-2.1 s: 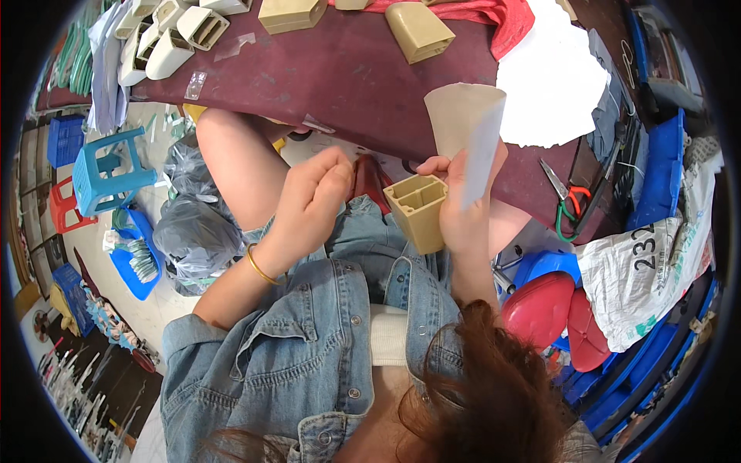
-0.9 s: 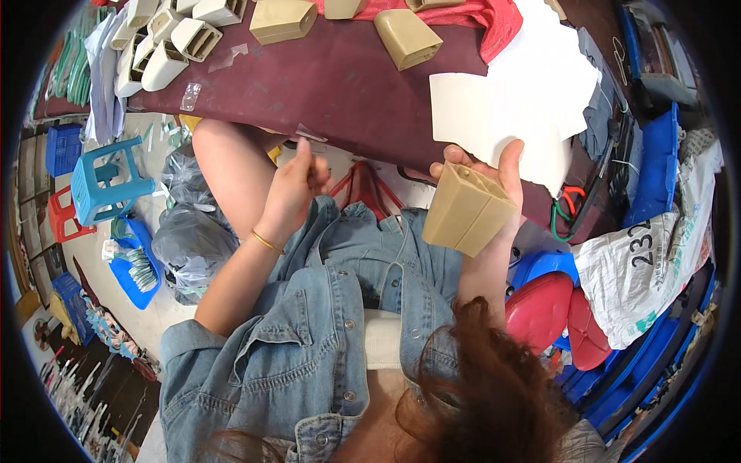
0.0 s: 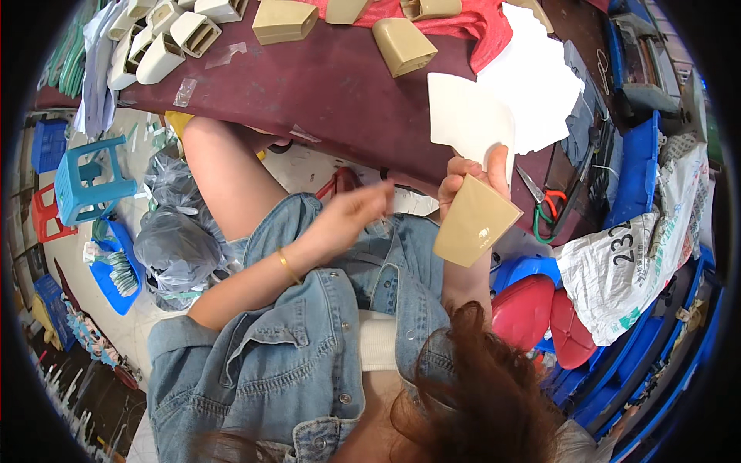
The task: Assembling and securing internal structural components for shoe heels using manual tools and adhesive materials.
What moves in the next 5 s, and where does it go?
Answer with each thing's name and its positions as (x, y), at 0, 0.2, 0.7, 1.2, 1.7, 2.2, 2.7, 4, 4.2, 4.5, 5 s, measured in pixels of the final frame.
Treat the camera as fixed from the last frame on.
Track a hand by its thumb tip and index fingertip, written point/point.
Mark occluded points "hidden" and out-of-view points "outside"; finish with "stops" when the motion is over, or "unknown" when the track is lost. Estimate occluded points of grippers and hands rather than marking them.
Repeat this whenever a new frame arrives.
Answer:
tan plastic heel block: (475, 221) (436, 204) (368, 162) (365, 160) (365, 156) (344, 146) (352, 122) (316, 70) (309, 63) (310, 61) (318, 61)
cream leather heel cover: (469, 118) (467, 122) (518, 161) (488, 171) (463, 185) (433, 163) (427, 170) (292, 159) (284, 158) (291, 154) (298, 150)
left hand: (389, 210)/(396, 201) (446, 195)/(393, 116) (296, 119)/(365, 121) (287, 123)/(362, 121) (376, 136)/(354, 124) (356, 151)/(362, 117) (363, 164)/(329, 94) (265, 82)/(311, 93) (297, 75)/(305, 85) (327, 81)/(305, 82) (318, 87)/(313, 104)
right hand: (503, 146)/(462, 140) (502, 145)/(424, 132) (489, 166)/(470, 152) (421, 159)/(437, 145) (412, 153)/(431, 137) (426, 176)/(434, 140) (485, 183)/(484, 157) (313, 244)/(305, 206) (304, 247)/(280, 204) (311, 230)/(293, 210) (313, 225)/(304, 209)

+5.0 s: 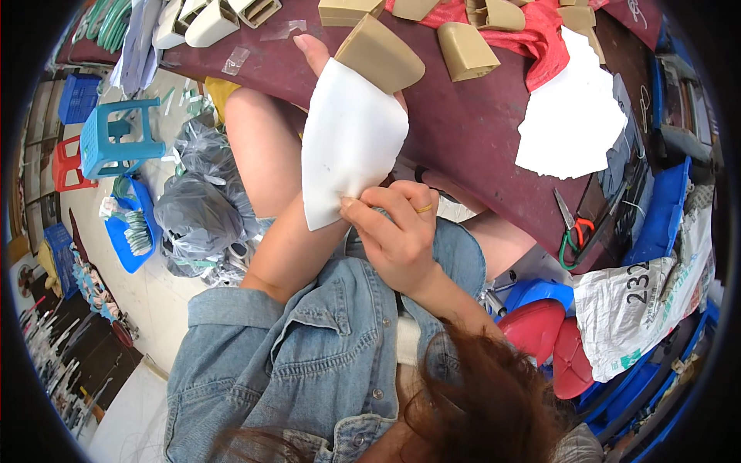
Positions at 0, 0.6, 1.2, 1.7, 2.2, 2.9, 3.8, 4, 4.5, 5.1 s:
tan plastic heel block: (380, 54) (377, 51) (372, 49) (370, 49) (368, 49) (360, 45) (365, 45) stops

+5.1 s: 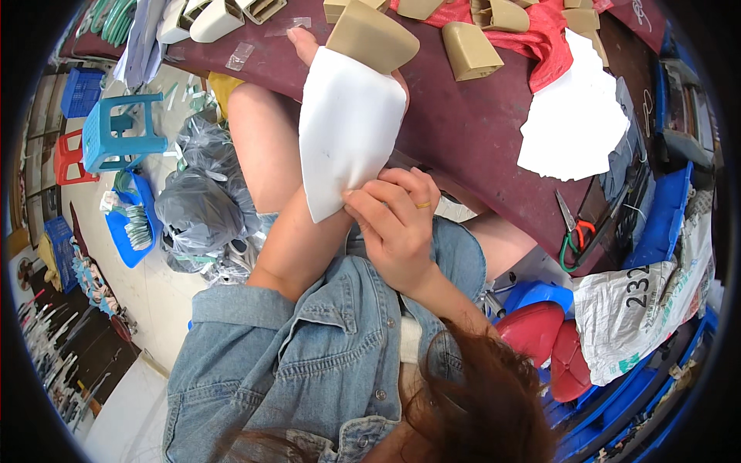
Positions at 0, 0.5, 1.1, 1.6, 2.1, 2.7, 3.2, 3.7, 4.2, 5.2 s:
tan plastic heel block: (373, 37) (373, 34) (361, 28) (474, 254) (455, 241) (427, 220) (430, 205) (433, 190) (436, 174) hidden
cream leather heel cover: (350, 127) (349, 123) (335, 118) (444, 212) (444, 197) (448, 183) (438, 187) (461, 170) (454, 181) (462, 168)
left hand: (376, 63)/(367, 74) (377, 57)/(366, 65) (382, 42)/(367, 43) (474, 194)/(500, 193) (475, 219)/(494, 205) (429, 183)/(435, 173) (433, 199)/(439, 183) (432, 196)/(444, 182) (433, 199)/(443, 189) (435, 191)/(443, 180)
right hand: (357, 208)/(356, 197) (354, 203)/(356, 191) (358, 225)/(357, 209) (446, 223)/(461, 159) (447, 207)/(488, 145) (466, 211)/(516, 169) (460, 197)/(466, 185) (463, 197)/(464, 191) (469, 201)/(475, 194) (464, 189)/(469, 179)

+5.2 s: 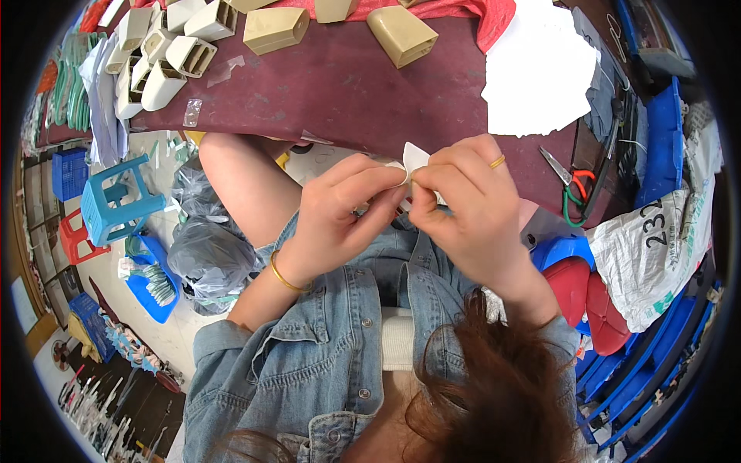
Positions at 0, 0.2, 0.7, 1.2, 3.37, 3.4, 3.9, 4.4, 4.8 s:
tan plastic heel block: hidden hidden hidden (378, 195) (306, 153) (308, 149) (331, 163) (344, 197) (343, 162)
cream leather heel cover: (413, 162) (410, 172) (408, 162) (372, 155) (394, 183) (393, 179) (379, 177) (371, 220) (369, 187)
left hand: (395, 192)/(398, 180) (397, 196)/(403, 186) (396, 192)/(401, 179) (337, 137)/(364, 137) (339, 184)/(306, 117) (337, 181)/(300, 116) (327, 207)/(332, 136) (315, 230)/(366, 155) (280, 208)/(304, 139)
right hand: (422, 182)/(420, 173) (423, 190)/(430, 179) (428, 173)/(430, 170) (555, 113)/(550, 138) (443, 186)/(440, 153) (443, 184)/(445, 159) (457, 99)/(443, 122) (379, 105)/(385, 142) (383, 103)/(401, 126)

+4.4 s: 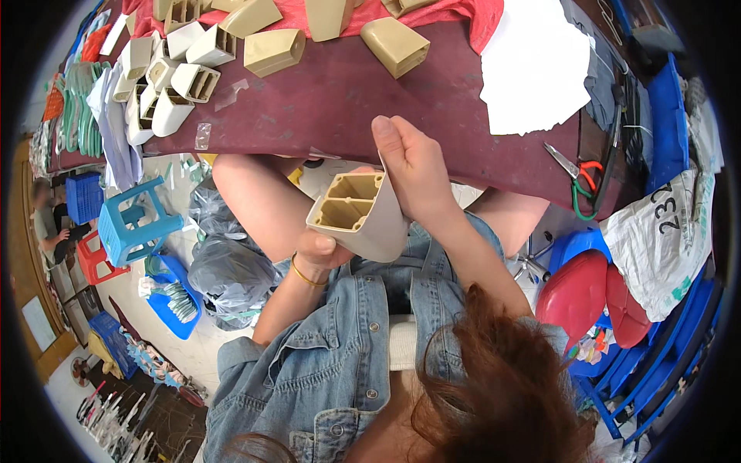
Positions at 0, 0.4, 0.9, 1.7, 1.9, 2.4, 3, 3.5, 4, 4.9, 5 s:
tan plastic heel block: (352, 208) (349, 176) (356, 196) (390, 111) (376, 126) (374, 122) (372, 120) (372, 116) (374, 113) (366, 114) (366, 110)
cream leather heel cover: (380, 229) (375, 198) (390, 212) (395, 126) (377, 111) (376, 112) (371, 110) (372, 111) (373, 111) (366, 117) (368, 110)
left hand: (325, 241)/(372, 167) (291, 222)/(311, 155) (372, 239)/(363, 158) (369, 145)/(369, 90) (355, 149)/(347, 122) (359, 141)/(351, 132) (361, 146)/(353, 133) (364, 125)/(347, 111) (386, 127)/(369, 96) (344, 125)/(330, 121) (353, 124)/(345, 120)
right hand: (379, 118)/(389, 153) (381, 115)/(402, 136) (370, 122)/(407, 148) (411, 125)/(419, 116) (386, 146)/(393, 131) (380, 132)/(388, 125) (377, 127)/(388, 123) (395, 122)/(402, 115) (405, 116)/(410, 107) (363, 147)/(369, 88) (356, 145)/(365, 87)

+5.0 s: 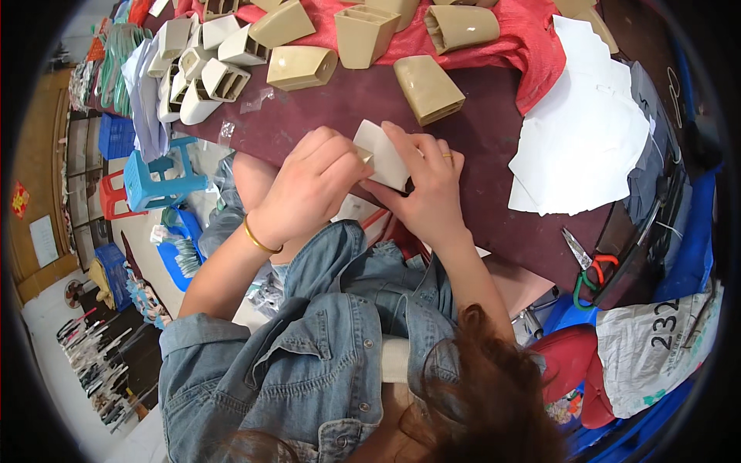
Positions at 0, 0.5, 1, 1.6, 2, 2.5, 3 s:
tan plastic heel block: (380, 157) (375, 156) (370, 153) (374, 152) (380, 145) (404, 151) (427, 167)
cream leather heel cover: (383, 156) (376, 156) (372, 151) (376, 150) (382, 144) (412, 156) (435, 172)
left hand: (364, 169)/(355, 164) (362, 156)/(353, 151) (350, 149)/(335, 127) (370, 144)/(355, 131) (365, 126)/(360, 125) (393, 180)/(368, 128) (376, 190)/(383, 160)
right hand: (366, 186)/(387, 129) (360, 183)/(380, 126) (363, 177)/(379, 123) (366, 177)/(382, 123) (371, 170)/(387, 117) (404, 180)/(425, 137) (435, 85)/(445, 54)

